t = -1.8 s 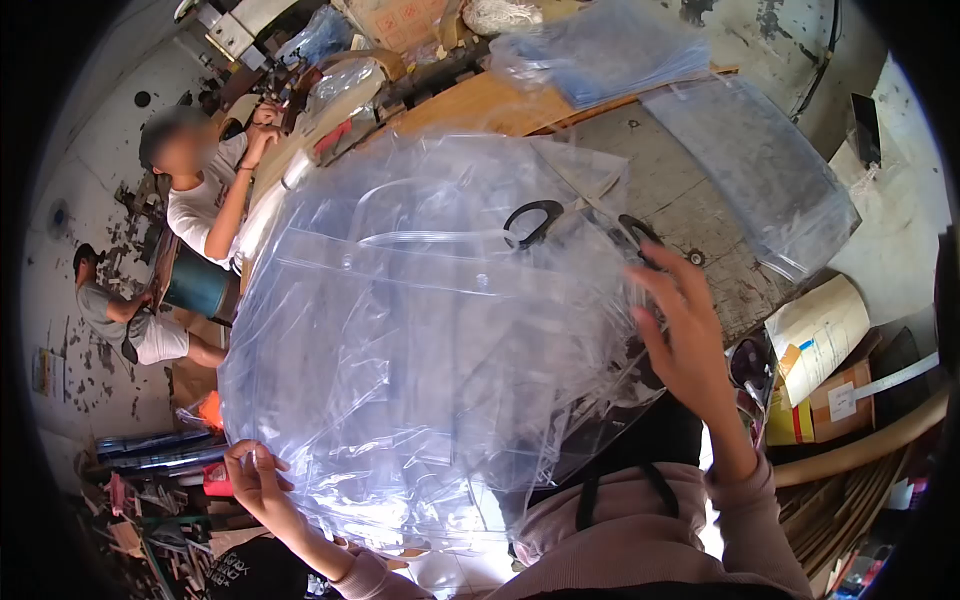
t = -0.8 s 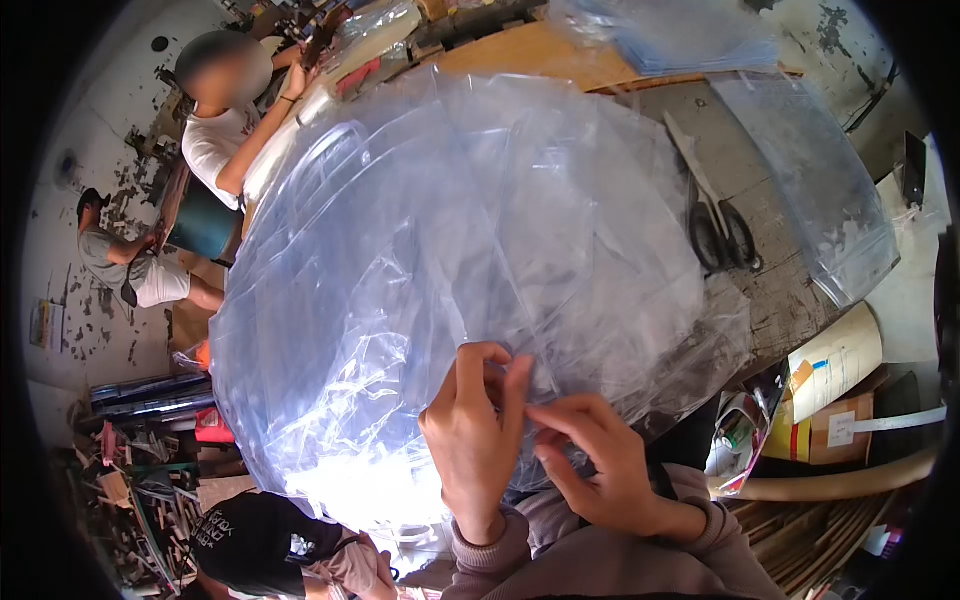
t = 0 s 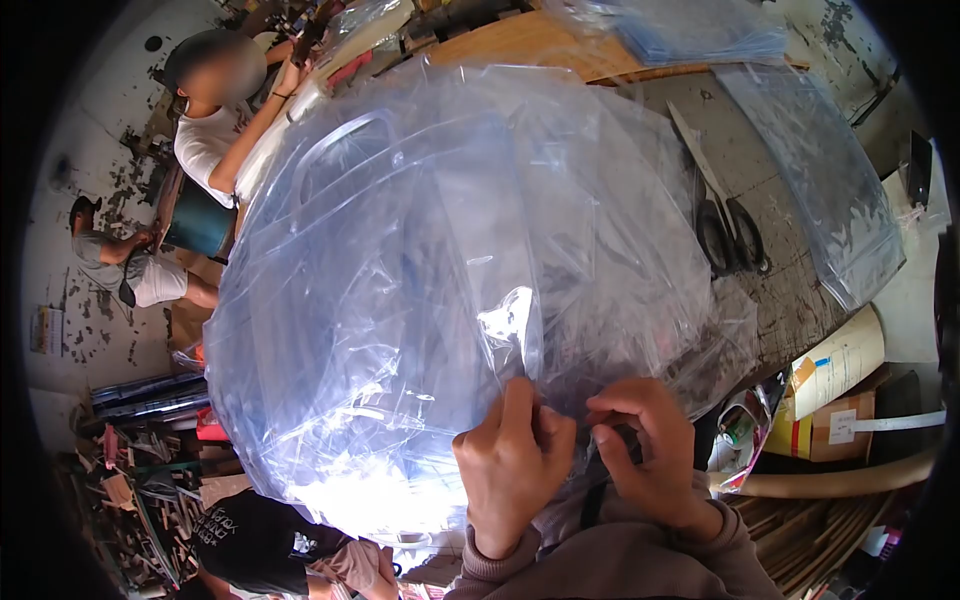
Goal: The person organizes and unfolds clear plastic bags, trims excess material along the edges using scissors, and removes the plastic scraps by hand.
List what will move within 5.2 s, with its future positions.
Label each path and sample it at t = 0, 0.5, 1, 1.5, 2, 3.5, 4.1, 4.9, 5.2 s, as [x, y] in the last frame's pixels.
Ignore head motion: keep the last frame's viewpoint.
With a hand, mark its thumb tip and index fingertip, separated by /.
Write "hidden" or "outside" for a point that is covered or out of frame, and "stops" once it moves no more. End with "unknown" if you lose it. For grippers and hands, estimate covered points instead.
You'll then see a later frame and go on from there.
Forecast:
clear plastic bag with handles: [393, 307] [393, 317] [399, 315] [385, 316] [380, 321] [384, 325] [393, 326] [404, 328] [403, 326]
left hand: [542, 405]/[531, 414] [542, 405]/[535, 416] [546, 411]/[539, 425] [561, 408]/[545, 425] [567, 395]/[554, 411] [565, 390]/[556, 406] [588, 424]/[579, 418] [612, 438]/[613, 423] [610, 435]/[612, 417]
right hand: [599, 427]/[598, 401] [583, 438]/[584, 411] [585, 426]/[586, 401] [576, 445]/[580, 425] [576, 453]/[588, 435] [596, 430]/[604, 427] [608, 430]/[612, 425] [622, 427]/[627, 425] [621, 420]/[629, 418]

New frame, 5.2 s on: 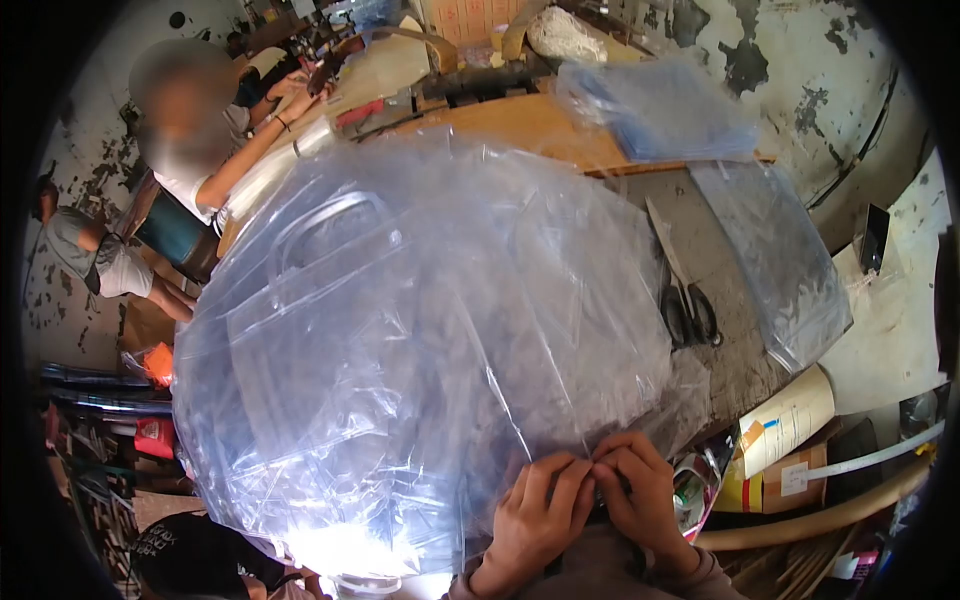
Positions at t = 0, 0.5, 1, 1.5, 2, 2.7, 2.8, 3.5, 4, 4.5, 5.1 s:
clear plastic bag with handles: [402, 375] [396, 373] [414, 394] [764, 269] [760, 257] [771, 260] stops
clear plastic bag with handles: hidden hidden hidden [469, 331] [469, 331] [469, 331] [469, 331] [467, 349] [430, 372] stops
left hand: [581, 482]/[585, 464] [588, 483]/[585, 456] [615, 512]/[596, 509] [695, 584]/[716, 572] [582, 557]/[586, 554] [354, 477]/[289, 443] [352, 486]/[304, 450] [531, 544]/[543, 526] [613, 499]/[596, 467] [608, 472]/[595, 471] [603, 474]/[586, 482]
right hand: [592, 468]/[599, 466] [581, 459]/[593, 457] [596, 499]/[612, 484] [887, 340]/[888, 315] [842, 274]/[835, 262] [830, 367]/[824, 356] [804, 386]/[797, 379] [681, 427]/[687, 393] [616, 493]/[613, 483] [612, 495]/[603, 495] [642, 477]/[649, 452]

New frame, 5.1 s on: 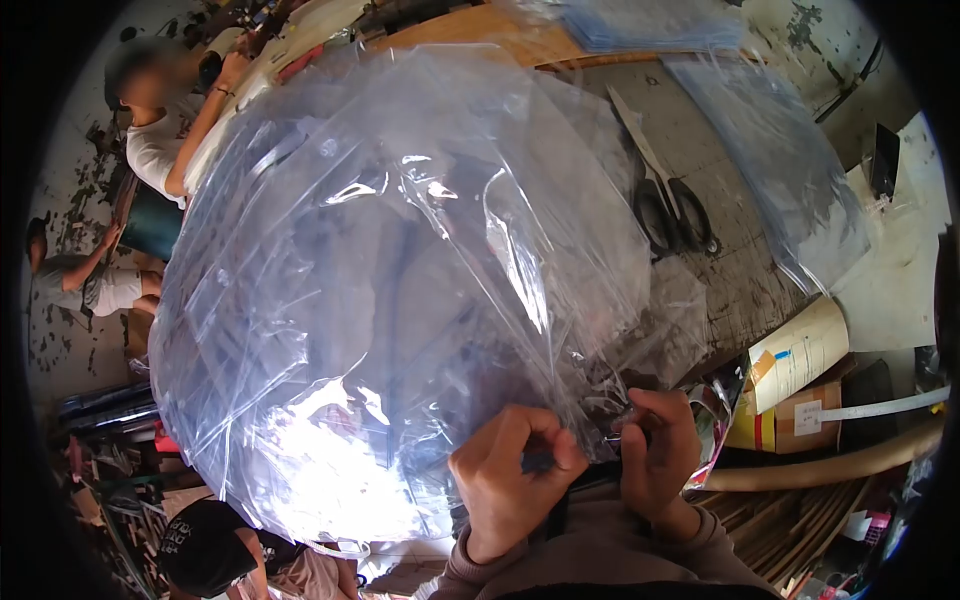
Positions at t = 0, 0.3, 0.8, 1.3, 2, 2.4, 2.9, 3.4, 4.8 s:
clear plastic bag with handles: [398, 307] [402, 304] [405, 305] [406, 305] [409, 320] [401, 320] [397, 321] [396, 321] [437, 357]
left hand: [571, 422]/[549, 432] [569, 429]/[547, 437] [565, 426]/[552, 436] [565, 427]/[548, 433] [561, 426]/[551, 434] [560, 422]/[547, 432] [559, 424]/[548, 430] [561, 426]/[549, 431] [582, 522]/[573, 524]
right hand: [627, 424]/[635, 392] [620, 421]/[625, 397] [618, 420]/[621, 399] [621, 419]/[613, 406] [617, 416]/[608, 400] [620, 417]/[612, 408] [622, 417]/[610, 408] [621, 420]/[610, 410] [652, 347]/[616, 252]

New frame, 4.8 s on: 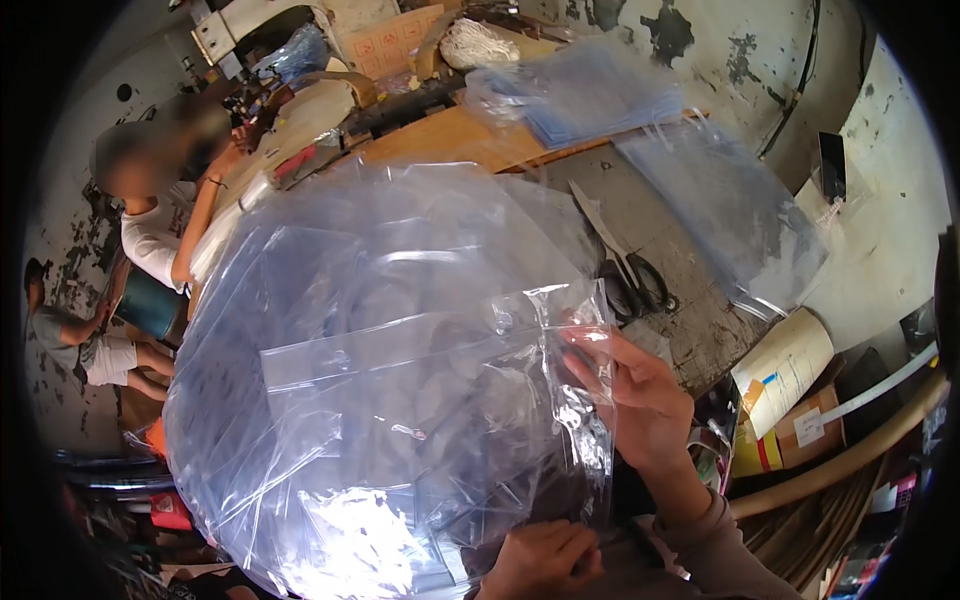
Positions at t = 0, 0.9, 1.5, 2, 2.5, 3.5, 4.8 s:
clear plastic bag with handles: [442, 435] [428, 442] [421, 443] [526, 429] [579, 420] [596, 404] [618, 399]
left hand: [592, 554]/[584, 555] [583, 546]/[576, 545] [361, 573]/[329, 573] [476, 532]/[417, 502] [536, 538]/[526, 484] [589, 547]/[565, 527] [617, 502]/[572, 469]
right hand: [620, 395]/[582, 328] [551, 324]/[537, 330] [540, 330]/[561, 277] [687, 274]/[711, 213] [556, 527]/[568, 476] [598, 459]/[589, 472] [572, 491]/[556, 461]

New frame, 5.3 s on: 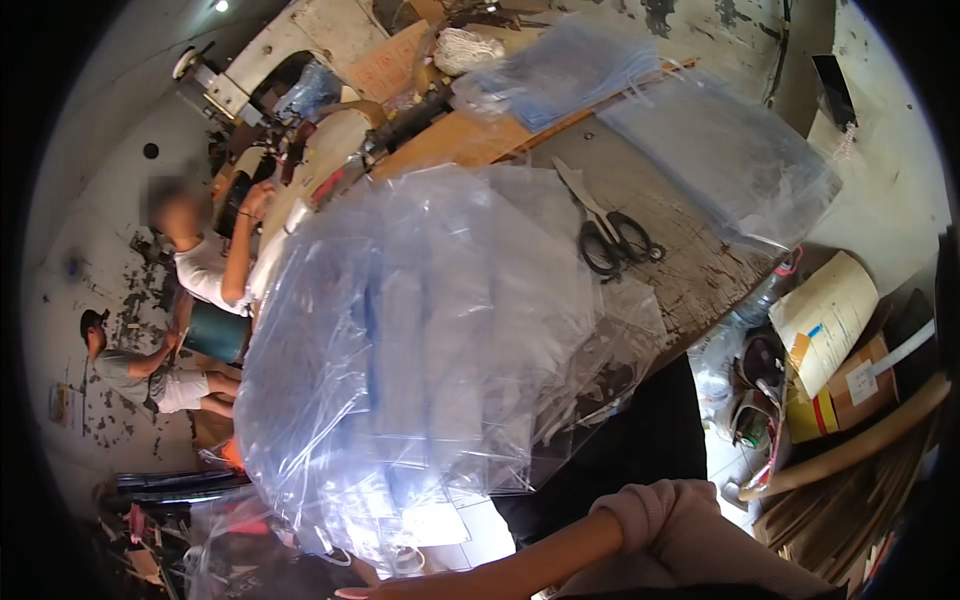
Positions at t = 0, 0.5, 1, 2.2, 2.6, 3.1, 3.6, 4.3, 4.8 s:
clear plastic bag with handles: [398, 352] [398, 352] [407, 336] [417, 325] [420, 322] [420, 324] [417, 319] [402, 333] [398, 336]
left hand: [482, 487]/[399, 470] [514, 455]/[444, 387] [556, 410]/[499, 372] [562, 417]/[515, 380] [555, 417]/[530, 381] [551, 419]/[542, 395] [560, 422]/[531, 394] [500, 435]/[472, 425] [490, 435]/[467, 424]
right hand: outside [480, 378]/[475, 353] [565, 376]/[563, 365] [571, 382]/[566, 387] [567, 380]/[563, 382] [555, 365]/[552, 373] [556, 366]/[554, 375] [531, 405]/[501, 387] [532, 402]/[501, 389]

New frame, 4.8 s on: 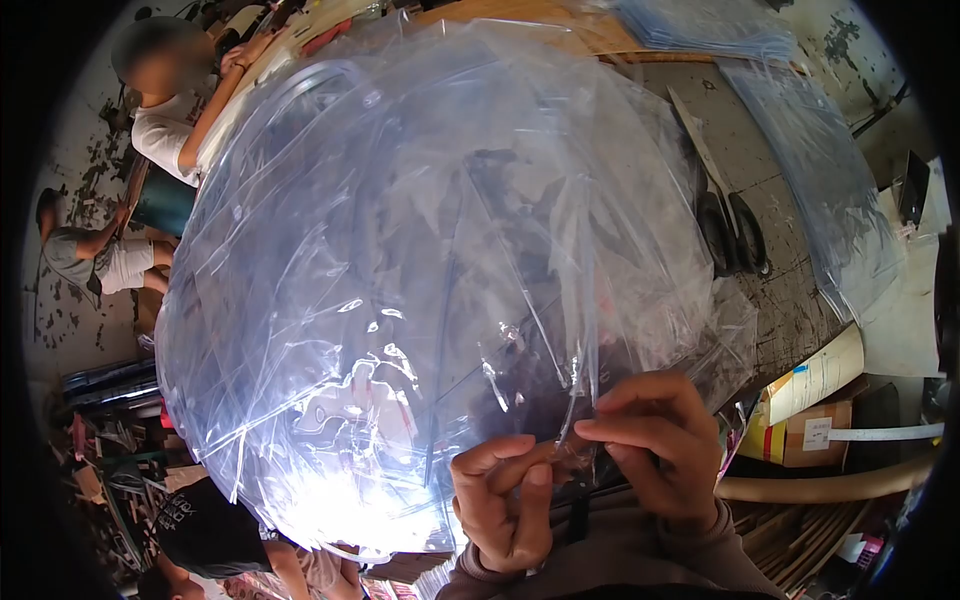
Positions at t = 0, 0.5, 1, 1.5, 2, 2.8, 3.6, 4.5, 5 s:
black-handled scissors: [722, 193] [722, 193] [722, 193] [722, 193] [722, 193] [726, 197] [785, 412] [663, 448] [663, 442]
clear plastic bag with handles: [413, 289] [415, 289] [413, 288] [451, 277] [446, 286] [441, 290] [455, 288] [468, 292] [467, 290]
left hand: [532, 465]/[500, 442] [549, 459]/[534, 455] [557, 461]/[538, 454] [615, 442]/[622, 418] [621, 440]/[618, 423] [614, 438]/[620, 424] [608, 441]/[626, 424] [605, 444]/[636, 425] [603, 451]/[638, 431]
right hand: [608, 436]/[582, 422] [608, 432]/[587, 420] [607, 430]/[592, 411] [633, 429]/[635, 409] [656, 405]/[637, 409] [733, 221]/[762, 188] [709, 475]/[756, 402] [634, 521]/[651, 459] [635, 531]/[655, 463]

